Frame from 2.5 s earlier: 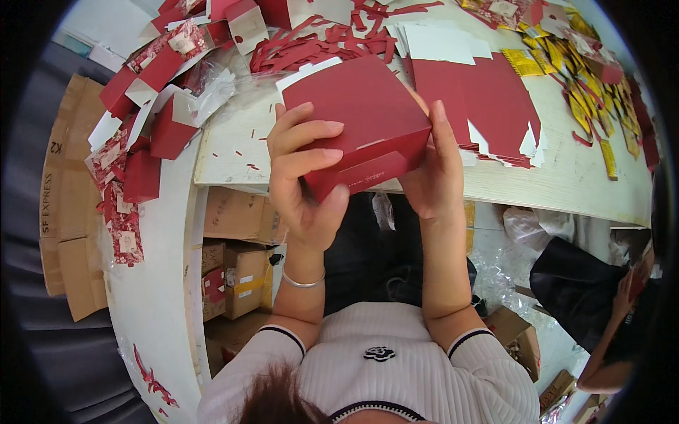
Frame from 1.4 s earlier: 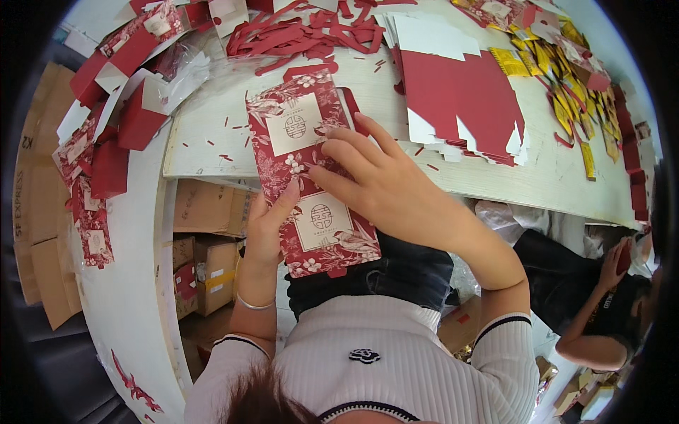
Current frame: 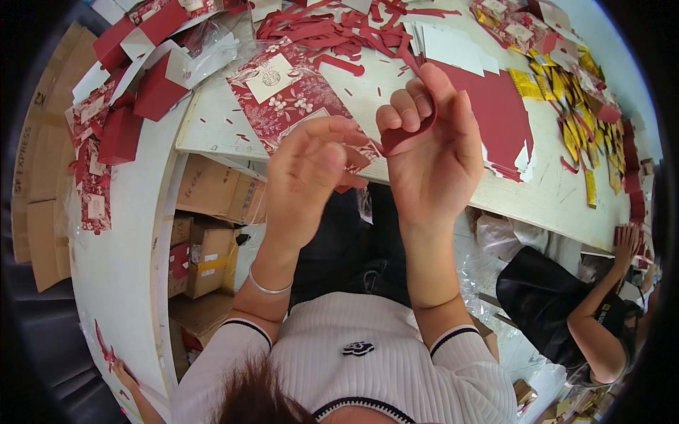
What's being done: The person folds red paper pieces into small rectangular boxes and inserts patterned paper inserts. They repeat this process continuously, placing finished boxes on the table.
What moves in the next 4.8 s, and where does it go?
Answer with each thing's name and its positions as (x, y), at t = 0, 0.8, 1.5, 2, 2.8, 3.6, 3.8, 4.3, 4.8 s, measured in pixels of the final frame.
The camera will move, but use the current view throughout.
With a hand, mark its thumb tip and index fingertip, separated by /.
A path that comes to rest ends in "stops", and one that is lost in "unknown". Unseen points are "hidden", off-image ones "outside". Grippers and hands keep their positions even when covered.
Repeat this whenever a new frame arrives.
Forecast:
red gift box with floral lid: (297, 106) (297, 106) (297, 106) (301, 125) (313, 133) (319, 131) (322, 131) (317, 144) (341, 118)
red paper handle strip: (412, 134) (340, 146) (321, 130) (309, 101) (316, 109) (344, 96) (340, 96) (322, 99) (267, 106)
left hand: (336, 143)/(350, 118) (326, 139)/(318, 120) (290, 139)/(276, 126) (306, 149)/(301, 127) (293, 124)/(307, 115) (310, 124)/(319, 116) (304, 128)/(317, 124) (275, 128)/(261, 107) (220, 97)/(234, 88)
right hand: (471, 100)/(431, 56) (353, 149)/(355, 138) (334, 132)/(326, 123) (312, 103)/(304, 97) (322, 109)/(314, 104) (335, 102)/(327, 97) (331, 103)/(323, 97) (318, 101)/(303, 83) (338, 194)/(346, 59)

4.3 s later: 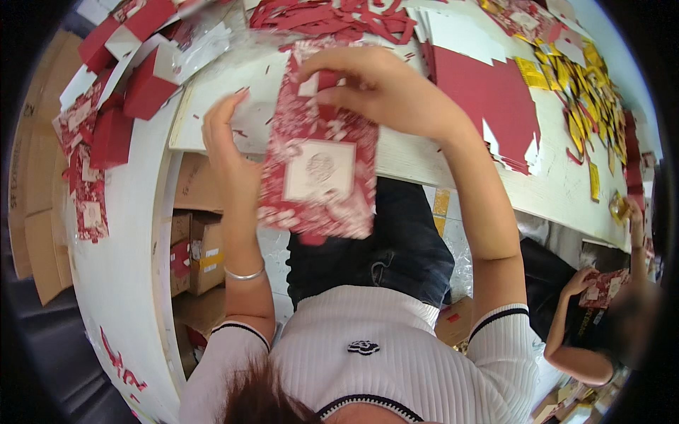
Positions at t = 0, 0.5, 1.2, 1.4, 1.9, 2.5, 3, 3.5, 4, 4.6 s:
red gift box with floral lid: (321, 138) (331, 118) (588, 88) stops
red paper handle strip: (328, 90) (267, 100) hidden hidden hidden hidden hidden hidden hidden hidden
red gift box with floral lid: (480, 90) (480, 90) (474, 91) (475, 95) (489, 90) (373, 66) (357, 69) (373, 77) (336, 99) (343, 94)
left hand: (275, 122)/(259, 100) (213, 92)/(228, 80) (469, 137)/(445, 75) (465, 147)/(439, 84) (489, 146)/(448, 63) (318, 48)/(319, 21) (285, 96)/(238, 6) (311, 92)/(274, 17) (291, 96)/(256, 34) (312, 105)/(292, 61)
right hand: (322, 91)/(305, 73) (354, 200)/(358, 46) (471, 50)/(481, 55) (466, 54)/(481, 56) (489, 35)/(497, 39) (507, 20)/outside (373, 144)/(407, 1) (405, 85)/(427, 3) (417, 100)/(395, 31) (383, 96)/(378, 44)

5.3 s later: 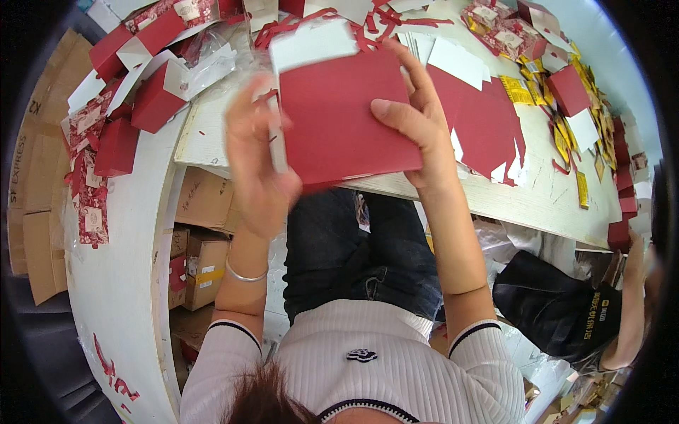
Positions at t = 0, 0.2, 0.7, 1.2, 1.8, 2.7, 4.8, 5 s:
red gift box with floral lid: (345, 114) (299, 114) (314, 151) (315, 132) (312, 116) stops
red paper handle strip: hidden hidden hidden (396, 55) (353, 153) (400, 185) (377, 168) (365, 166)
left hand: (304, 143)/(261, 93) (299, 139)/(244, 66) (231, 160)/(259, 144) (275, 119)/(305, 124) (303, 130)/(363, 132) (383, 162)/(384, 151) (363, 170)/(361, 151) (339, 167)/(320, 143)
right hand: (373, 106)/(391, 44) (309, 192)/(314, 85) (337, 143)/(328, 122) (406, 61)/(391, 53) (385, 215)/(364, 210) (413, 200)/(418, 198) (377, 183)/(376, 160) (380, 170)/(380, 164)

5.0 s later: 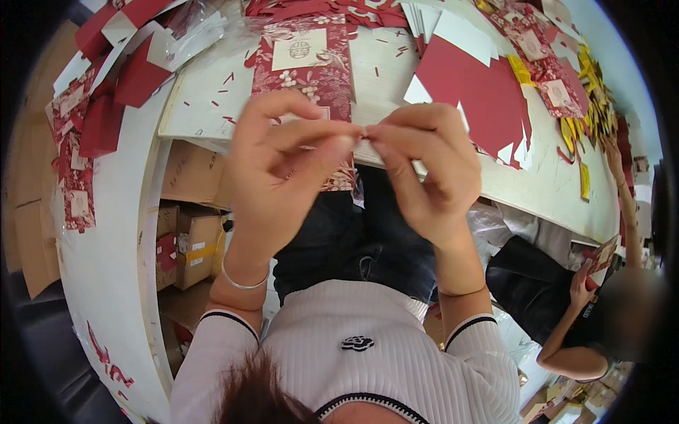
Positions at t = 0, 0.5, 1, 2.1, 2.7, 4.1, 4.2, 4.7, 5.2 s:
red gift box with floral lid: (303, 85) (305, 104) (330, 101) (328, 118) (338, 118) hidden hidden hidden hidden
red paper handle strip: (363, 134) (329, 80) (345, 81) (346, 76) (341, 65) hidden hidden hidden hidden
red gift box with floral lid: (472, 90) (472, 90) (472, 90) (472, 90) (472, 90) (468, 91) (469, 93) (474, 97) (351, 80)
left hand: (333, 135)/(311, 107) (268, 116)/(287, 112) (276, 106)/(311, 91) (310, 114)/(320, 108) (323, 124)/(322, 117) (461, 122)/(439, 61) (449, 129)/(434, 72) (467, 115)/(410, 9) (282, 65)/(296, 30)
right hand: (380, 140)/(381, 132) (316, 80)/(313, 76) (333, 84)/(331, 79) (333, 88)/(331, 81) (332, 78)/(308, 55) (463, 47)/(478, 59) (456, 43)/(472, 54) (463, 4)/(476, 16) (438, 110)/(428, 40)

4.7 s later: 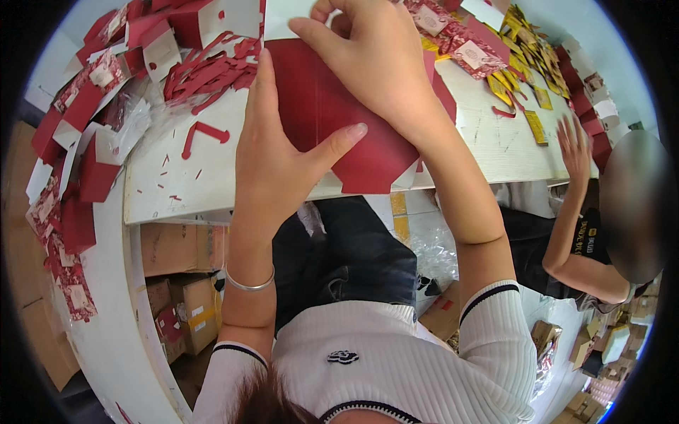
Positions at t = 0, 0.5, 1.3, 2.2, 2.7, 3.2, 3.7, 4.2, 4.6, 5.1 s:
red gift box with floral lid: (345, 111) (242, 141) (215, 122) (211, 153) (218, 148) (210, 148) (229, 148) (255, 101) (225, 178) (241, 176)
left hand: (352, 129)/(267, 56) (177, 158)/(185, 119) (158, 155)/(108, 126) (167, 175)/(124, 143) (185, 180)/(177, 158) (177, 173)/(145, 142) (236, 226)/(197, 228) (215, 258)/(220, 181) (205, 195)/(208, 170) (228, 196)/(224, 170)
right hand: (307, 27)/(328, 30) (318, 138)/(271, 88) (238, 128)/(234, 35) (245, 135)/(213, 83) (255, 127)/(236, 96) (235, 138)/(200, 110) (257, 71)/(252, 52) (280, 69)/(272, 57) (271, 178)/(231, 167) (260, 174)/(230, 164)

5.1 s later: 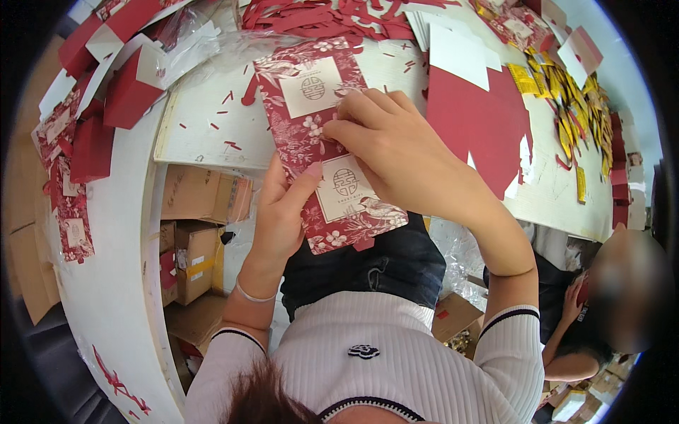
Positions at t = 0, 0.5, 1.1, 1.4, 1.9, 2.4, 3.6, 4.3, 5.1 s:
red gift box with floral lid: (327, 143) (319, 117) (317, 120) (317, 120) (317, 120) (317, 120) (323, 124) (334, 132) (340, 134)
red paper handle strip: hidden (395, 33) (383, 106) (376, 170) (426, 88) (406, 115) (340, 100) (337, 97) (335, 84)
red paper handle strip: hidden hidden (370, 69) (349, 79) (390, 73) (415, 64) hidden hidden hidden
left hand: (314, 164)/(311, 131) (283, 151)/(316, 146) (310, 106)/(356, 102) (350, 121)/(347, 98) (382, 44)/(384, 33) (412, 104)/(413, 86) (316, 156)/(311, 126) (300, 130)/(312, 123) (317, 145)/(319, 138)
right hand: (362, 152)/(331, 129) (404, 34)/(399, 27) (409, 117)/(367, 106) (409, 188)/(397, 164) (447, 123)/(431, 111) (415, 125)/(410, 126) (332, 104)/(325, 98) (334, 104)/(334, 102) (329, 93)/(322, 85)

